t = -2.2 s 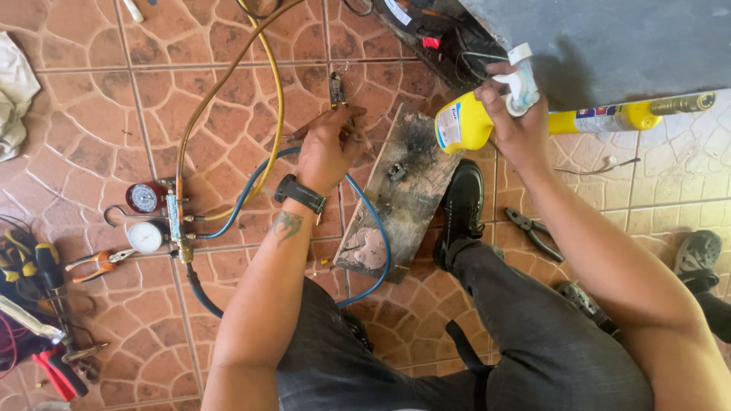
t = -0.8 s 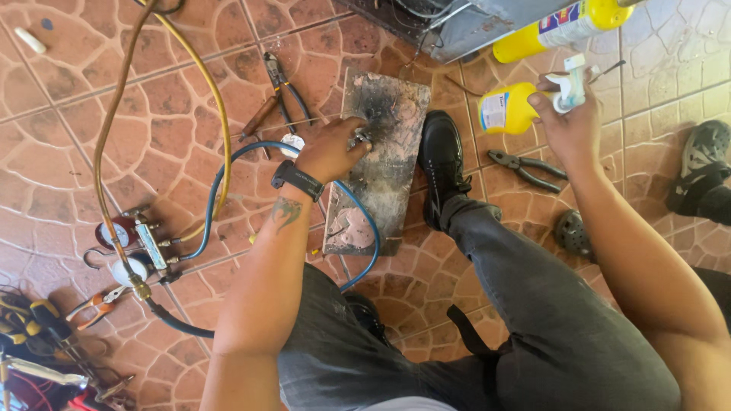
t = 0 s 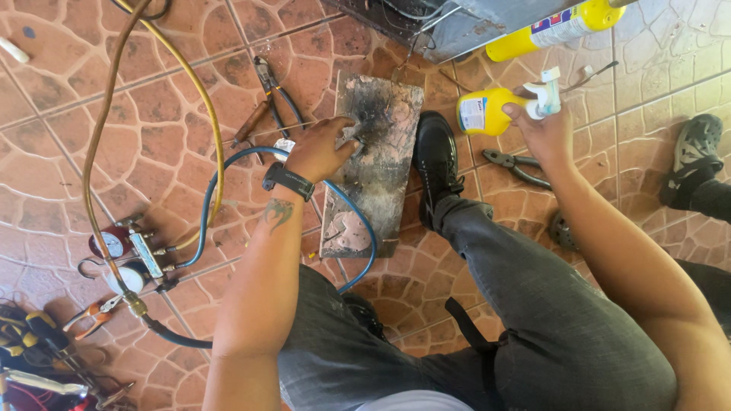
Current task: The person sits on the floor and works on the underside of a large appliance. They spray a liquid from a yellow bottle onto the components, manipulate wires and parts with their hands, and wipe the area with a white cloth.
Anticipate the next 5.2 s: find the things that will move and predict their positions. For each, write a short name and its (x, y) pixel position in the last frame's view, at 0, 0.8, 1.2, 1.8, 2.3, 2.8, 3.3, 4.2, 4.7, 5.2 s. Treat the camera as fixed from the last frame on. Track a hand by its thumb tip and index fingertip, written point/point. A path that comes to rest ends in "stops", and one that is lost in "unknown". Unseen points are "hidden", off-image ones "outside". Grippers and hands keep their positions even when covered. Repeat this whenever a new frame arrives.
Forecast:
yellow spray bottle: (498, 111) (514, 100) stops
left hand: (355, 144)/(350, 120) (359, 145)/(354, 121) (353, 141)/(350, 116) (350, 139)/(346, 114) (346, 139)/(341, 115) (345, 139)/(340, 117) stops
right hand: (508, 108)/(522, 92) (447, 150)/(463, 162) (451, 37)/(474, 14) (438, 53)/(471, 17) (433, 59)/(467, 15) (429, 62)/(450, 30) (441, 41)/(451, 52) (440, 47)/(440, 35) (452, 36)/(445, 17) (423, 30)/(418, 24)

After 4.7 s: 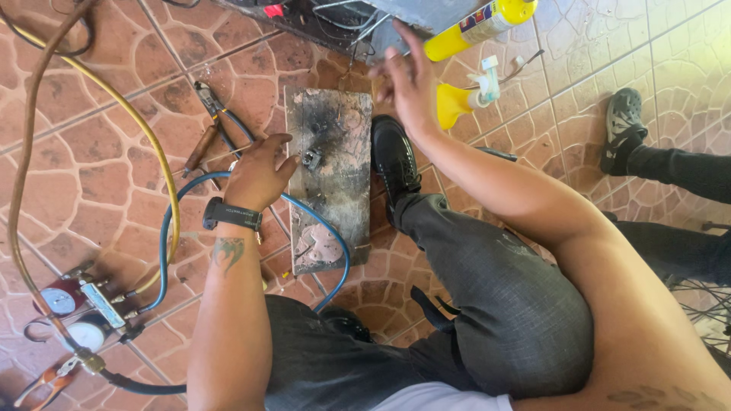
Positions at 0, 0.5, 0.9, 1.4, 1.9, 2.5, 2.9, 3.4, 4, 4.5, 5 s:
left hand: (297, 160)/(287, 137) (299, 161)/(291, 137) (298, 159)/(289, 137) (298, 160)/(289, 137) (294, 160)/(286, 138) (307, 117)/(299, 113) (341, 47)/(348, 56) (337, 43)/(344, 56) (341, 52)/(347, 60) (340, 54)/(347, 53) (333, 58)/(340, 51)
right hand: (393, 51)/(386, 32) (368, 44)/(363, 39) (368, 41)/(362, 46) (358, 45)/(359, 38) (361, 46)/(364, 41) (365, 41)/(356, 48) (364, 37)/(359, 42) (363, 38)/(359, 43) (366, 42)/(360, 46) (365, 41)/(362, 48) (374, 134)/(382, 145)

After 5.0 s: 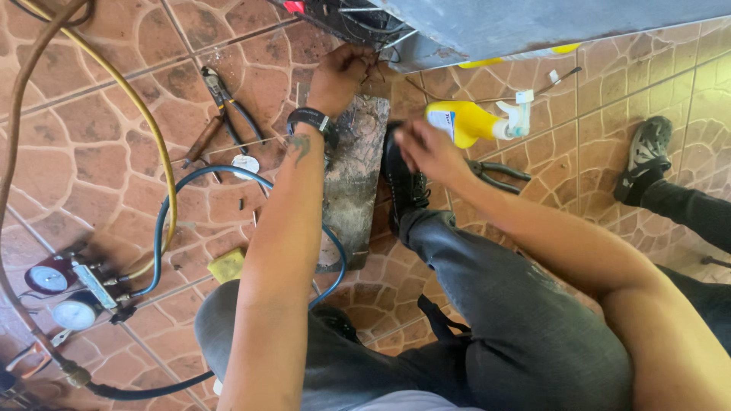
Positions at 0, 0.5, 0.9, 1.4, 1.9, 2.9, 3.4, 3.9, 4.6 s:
yellow spray bottle: (471, 122) (471, 122) (431, 130) (405, 129) (408, 127) (410, 128) (414, 126) (422, 139) (427, 136)
left hand: (364, 60)/(371, 54) (341, 64)/(350, 50) (329, 59)/(339, 48) (339, 44)/(369, 26) (338, 43)/(367, 27) (334, 44)/(362, 25) (330, 45)/(352, 25) (348, 58)/(367, 54) (350, 60)/(365, 55)
right hand: (400, 138)/(408, 149) (490, 133)/(548, 97) (421, 118)/(432, 98) (383, 74)/(394, 57) (384, 69)/(392, 52) (397, 74)/(402, 68) (391, 74)/(399, 61) (396, 99)/(409, 74) (392, 95)/(402, 80)

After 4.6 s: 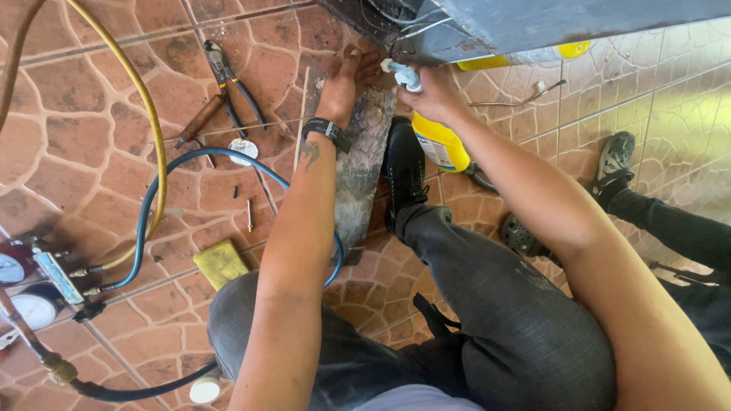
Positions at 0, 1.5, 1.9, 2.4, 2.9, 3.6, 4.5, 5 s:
yellow spray bottle: (437, 135) (458, 132) (476, 132) (487, 132) (489, 133) (576, 129) (551, 136) (561, 245)
thin copper capillary tube: (379, 63) (384, 74) (382, 72) (373, 68) (371, 75) (402, 77) (402, 77) hidden
left hand: (354, 51)/(367, 48) (360, 60)/(358, 74) (389, 78)/(386, 67) (375, 70)/(377, 66) (377, 77)/(380, 69) (349, 70)/(355, 63) (333, 52)/(338, 53) (286, 137)/(283, 122)
right hand: (393, 92)/(403, 77) (442, 107)/(447, 96) (477, 126)/(482, 113) (477, 123)/(483, 107) (470, 122)/(475, 109) (540, 119)/(548, 112) (504, 143)/(539, 115) (540, 219)/(568, 192)

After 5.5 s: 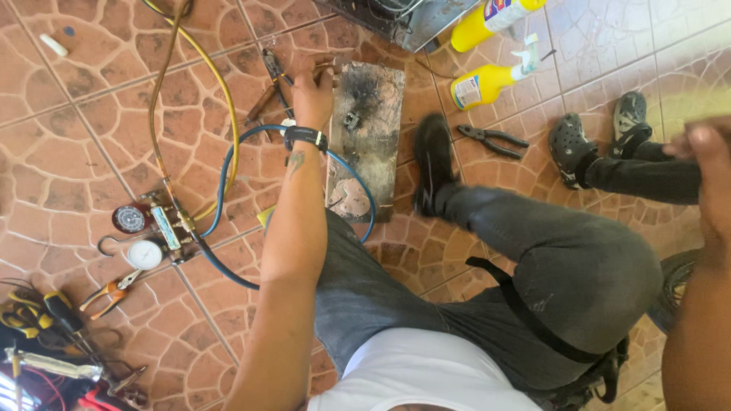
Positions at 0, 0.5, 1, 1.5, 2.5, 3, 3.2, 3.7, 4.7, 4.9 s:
white cloth: hidden hidden outside outside outside outside outside outside (259, 20) (275, 36)
left hand: (327, 66)/(321, 66) (260, 53)/(262, 64) (110, 105)/(143, 124) (92, 221)/(162, 187) outside outside outside outside outside (280, 17)/(308, 2)
right hand: (692, 135)/(688, 132) (425, 63)/(438, 70) (306, 39)/(310, 37) (168, 209)/(148, 193) (91, 161)/(99, 160) (148, 185)/(142, 177) (197, 165)/(192, 156) (139, 113)/(122, 95) (345, 25)/(339, 10) (332, 35)/(301, 19)

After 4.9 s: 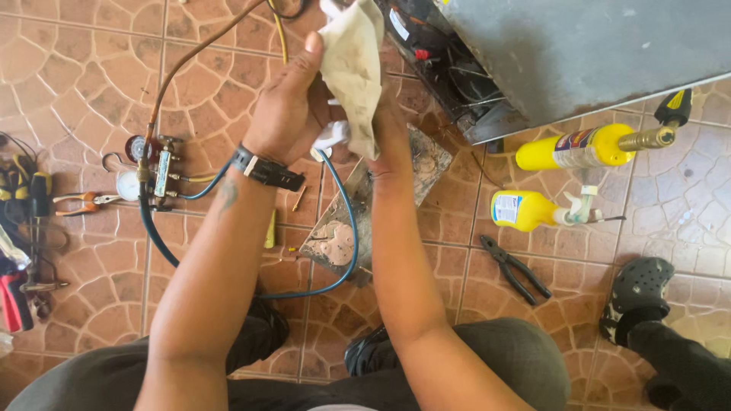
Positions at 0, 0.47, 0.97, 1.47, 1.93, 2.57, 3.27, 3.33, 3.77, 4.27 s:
white cloth: (352, 74) (380, 101) (428, 113) (332, 145) (376, 127) (338, 122) (394, 78) (391, 92) (415, 128) (401, 75)
left hand: (310, 40)/(353, 35) (330, 51)/(386, 54) (225, 10)/(346, 10) (273, 30)/(350, 7) (217, 11)/outside (236, 26)/(314, 8) (367, 94)/(394, 85) (376, 102)/(396, 98) (374, 107)/(379, 82) (326, 329)/(365, 259)
right hand: (393, 79)/(371, 59) (390, 92)/(389, 68) (450, 85)/(457, 75) (361, 92)/(340, 104) (384, 96)/(381, 86) (338, 91)/(344, 78) (404, 80)/(392, 76) (413, 83)/(400, 78) (450, 100)/(443, 93) (435, 38)/(448, 52)

